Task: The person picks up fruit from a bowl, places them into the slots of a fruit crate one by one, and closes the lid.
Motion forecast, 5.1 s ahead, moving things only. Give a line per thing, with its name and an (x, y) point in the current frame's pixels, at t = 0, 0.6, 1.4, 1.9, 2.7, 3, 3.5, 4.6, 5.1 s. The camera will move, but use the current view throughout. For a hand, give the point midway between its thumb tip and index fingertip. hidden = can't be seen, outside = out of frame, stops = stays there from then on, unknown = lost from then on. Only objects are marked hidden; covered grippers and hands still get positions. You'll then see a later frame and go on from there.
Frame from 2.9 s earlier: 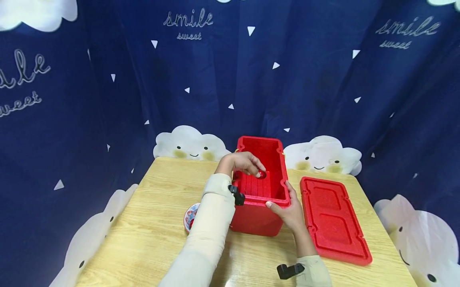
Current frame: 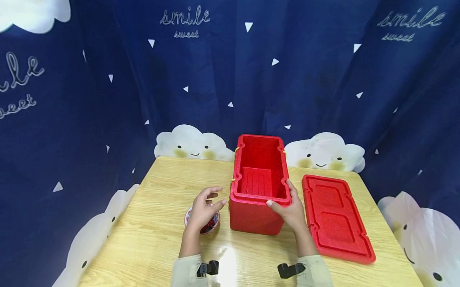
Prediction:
left hand: (226, 195) (209, 199) (199, 210) (200, 212) (209, 213) stops

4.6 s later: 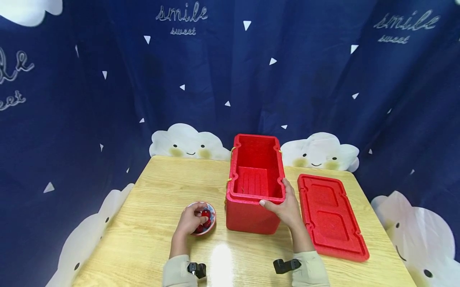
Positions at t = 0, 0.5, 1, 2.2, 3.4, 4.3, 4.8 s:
dark red cherry: (206, 214) (206, 214) (206, 212) (207, 204) (216, 186) (230, 169) (237, 164)
left hand: (209, 212) (208, 213) (210, 213) (209, 203) (218, 185) (232, 169) (240, 164)

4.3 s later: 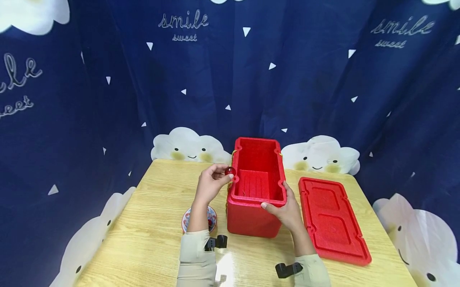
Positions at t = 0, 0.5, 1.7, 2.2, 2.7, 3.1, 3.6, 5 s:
dark red cherry: (230, 171) (237, 166) (256, 167) (258, 173) (260, 176) (250, 189) stops
left hand: (232, 171) (241, 167) (261, 167) (264, 171) (265, 174) (264, 173) (262, 175) (243, 182)

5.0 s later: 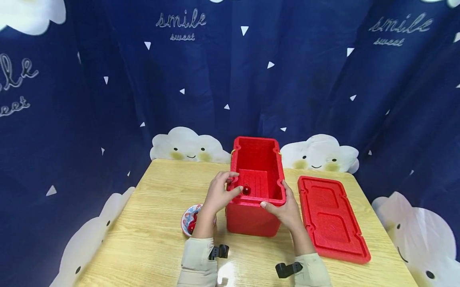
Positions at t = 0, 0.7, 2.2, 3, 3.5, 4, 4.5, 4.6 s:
left hand: (242, 181) (227, 192) (199, 215) (203, 212) (204, 213) stops

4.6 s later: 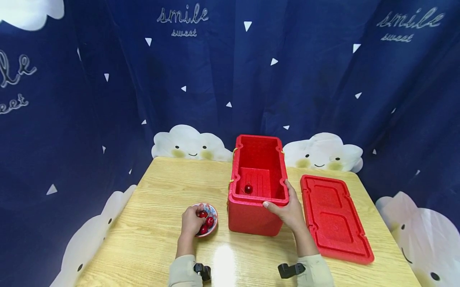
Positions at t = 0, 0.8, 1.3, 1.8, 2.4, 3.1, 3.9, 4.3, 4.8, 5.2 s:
dark red cherry: (203, 214) (202, 212) (201, 206) (202, 199) (207, 189) (214, 175) (238, 164) (246, 162) (253, 161) (261, 165)
left hand: (206, 215) (206, 211) (205, 206) (206, 199) (210, 188) (217, 174) (243, 163) (250, 162) (258, 160) (266, 165)

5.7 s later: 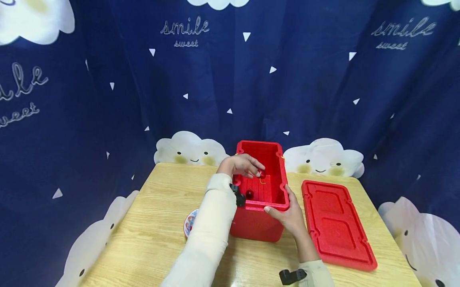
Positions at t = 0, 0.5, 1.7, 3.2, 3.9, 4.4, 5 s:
left hand: (264, 172) (263, 169) (235, 182) (210, 219) (211, 223) stops

